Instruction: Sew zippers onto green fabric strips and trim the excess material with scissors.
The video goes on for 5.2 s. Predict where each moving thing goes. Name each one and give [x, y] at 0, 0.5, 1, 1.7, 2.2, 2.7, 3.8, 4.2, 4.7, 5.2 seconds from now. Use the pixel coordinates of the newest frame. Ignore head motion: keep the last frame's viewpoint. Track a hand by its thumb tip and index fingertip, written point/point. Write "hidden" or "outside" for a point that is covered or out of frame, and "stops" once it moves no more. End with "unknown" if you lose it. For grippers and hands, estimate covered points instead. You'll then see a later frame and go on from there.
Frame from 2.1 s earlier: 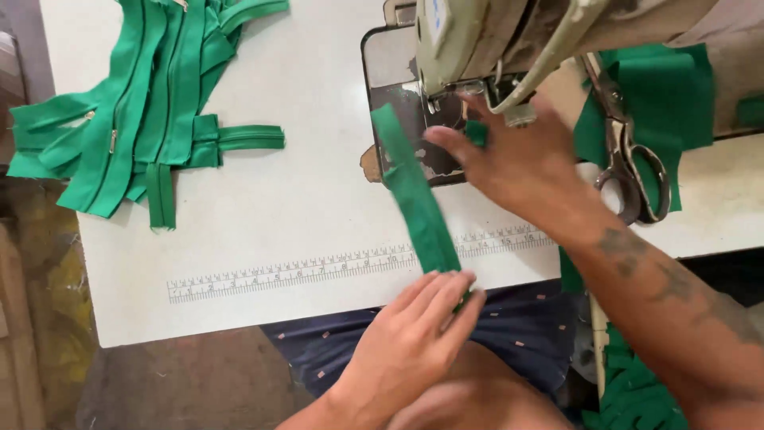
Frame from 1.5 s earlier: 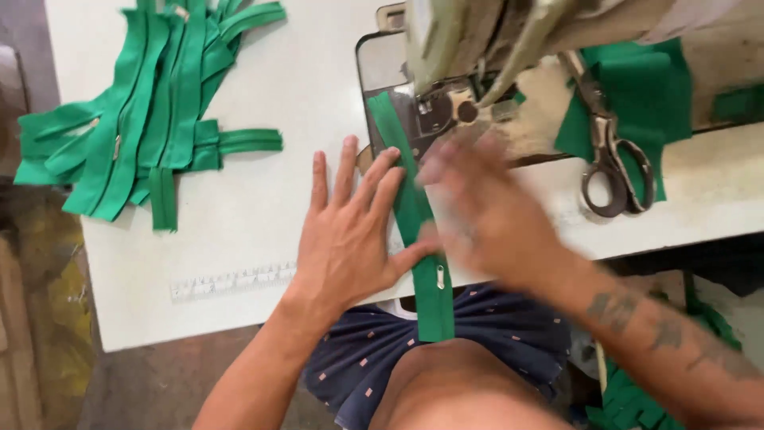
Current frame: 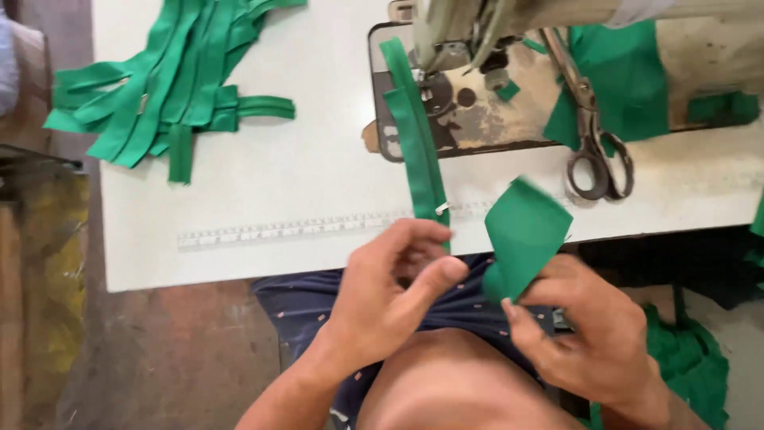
green zipper with metal pull: [420, 161] [420, 161] [420, 161] [420, 161] [420, 161] [422, 160] [416, 218] [417, 220] [417, 224] [426, 217]
green fabric strip: [523, 236] [463, 244] [478, 242] [489, 258] [498, 257] [440, 215] [444, 239] [444, 241] [441, 245] [457, 238]
left hand: [461, 260]/[451, 230] [451, 240]/[439, 267] [472, 255]/[466, 224] [487, 272]/[470, 237] [496, 233]/[485, 245] [417, 143]/[409, 153] [423, 161]/[417, 167] [423, 159]/[419, 162] [423, 164]/[412, 170] [429, 192]/[421, 163]
right hand: [503, 299]/[518, 298] [478, 256]/[479, 199] [487, 250]/[484, 234] [490, 257]/[499, 246] [478, 274]/[493, 200] [466, 199]/[423, 191] [447, 213]/[430, 202] [443, 223]/[430, 202] [434, 227]/[428, 201] [437, 212]/[428, 172]

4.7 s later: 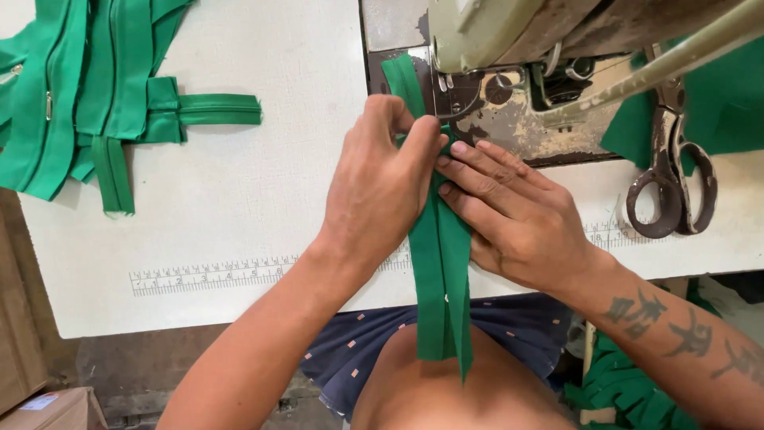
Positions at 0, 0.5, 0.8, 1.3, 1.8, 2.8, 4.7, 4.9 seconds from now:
green zipper with metal pull: [425, 221] [437, 213] [438, 209] [442, 203] [447, 185] [441, 177] [446, 152] [440, 149]
green fabric strip: [454, 245] [475, 238] [474, 234] [477, 224] [480, 223] [475, 211] [487, 188] [480, 186]
left hand: [434, 136]/[419, 145] [441, 176]/[432, 137] [442, 185]/[434, 135] [439, 173]/[443, 136] [439, 151]/[443, 116] [427, 143]/[441, 112] [469, 155]/[454, 103] [464, 151]/[451, 99]
right hand: [446, 222]/[439, 186] [450, 200]/[441, 150] [444, 200]/[440, 152] [453, 191]/[449, 140] [463, 176]/[454, 115] [462, 176]/[460, 105] outside unknown

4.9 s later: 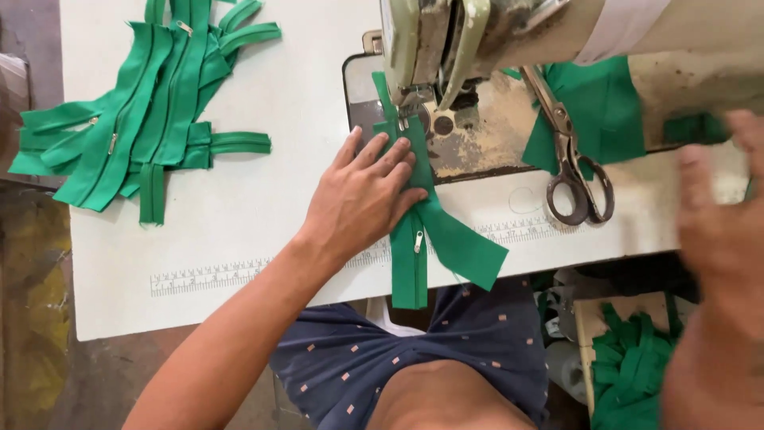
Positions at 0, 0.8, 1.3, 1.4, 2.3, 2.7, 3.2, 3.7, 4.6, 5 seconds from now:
green zipper with metal pull: [406, 193] [407, 181] [411, 175] [412, 174] [417, 164] [414, 148] [409, 136] stops
green fabric strip: [439, 221] [436, 199] [435, 201] [435, 200] [442, 194] [440, 177] [434, 157] stops
left hand: [424, 195]/[412, 160] [425, 246]/[414, 243] [426, 247]/[427, 223] [424, 244]/[425, 223] [430, 245]/[434, 215] [424, 228]/[429, 196] [422, 214]/[424, 185] [420, 213]/[413, 196] [422, 217]/[417, 193] [419, 214]/[422, 196]

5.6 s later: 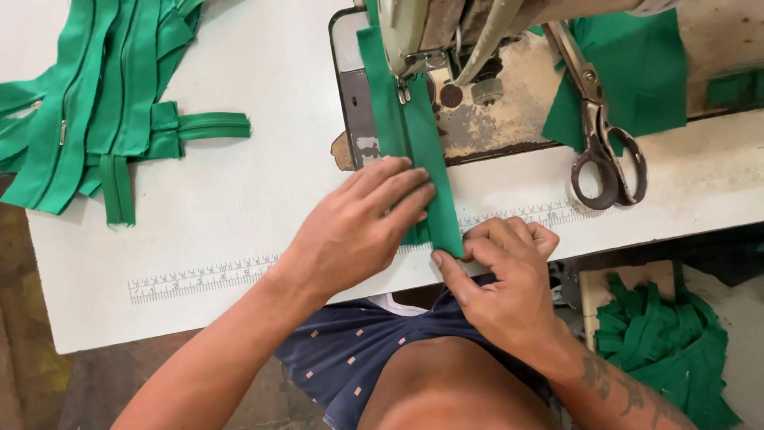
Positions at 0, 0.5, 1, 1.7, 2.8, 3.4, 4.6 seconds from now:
green fabric strip: [429, 143] [424, 143] [422, 141] [429, 132] stops
left hand: [421, 210]/[429, 187] [408, 231]/[428, 200] [416, 228]/[420, 196] [460, 251]/[448, 239] [415, 206]/[404, 194] [420, 208]/[412, 174] [414, 200]/[402, 173]
right hand: [437, 253]/[463, 267] [455, 208]/[464, 193] [440, 194]/[435, 142] [466, 174]/[464, 136] [448, 196]/[425, 182] [445, 237]/[428, 196] [433, 227]/[427, 204]

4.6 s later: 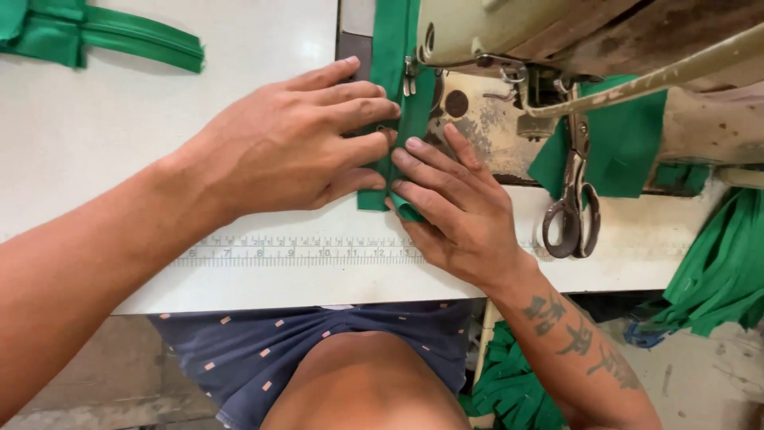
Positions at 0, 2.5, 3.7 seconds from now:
green zipper with metal pull: [389, 78] [380, 49] [401, 41]
green fabric strip: [417, 102] [406, 74] [428, 61]
left hand: [383, 177]/[376, 144] [364, 42]/[361, 31] [389, 146]/[399, 125]
right hand: [397, 212]/[395, 185] [393, 153]/[392, 111] [403, 167]/[406, 134]

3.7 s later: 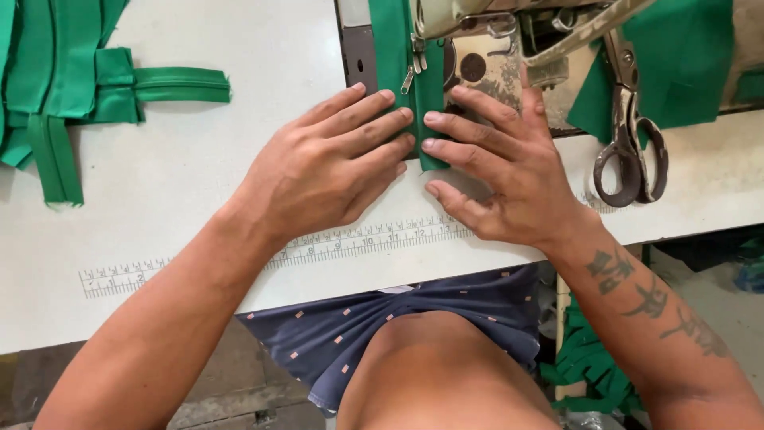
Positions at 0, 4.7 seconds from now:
green zipper with metal pull: [398, 54] [318, 317]
green fabric strip: [432, 66] [346, 303]
large metal scissors: [624, 96] [655, 265]
left hand: [407, 167]/[413, 141] [379, 342]/[338, 258]
right hand: [428, 181]/[424, 148] [686, 287]/[685, 343]

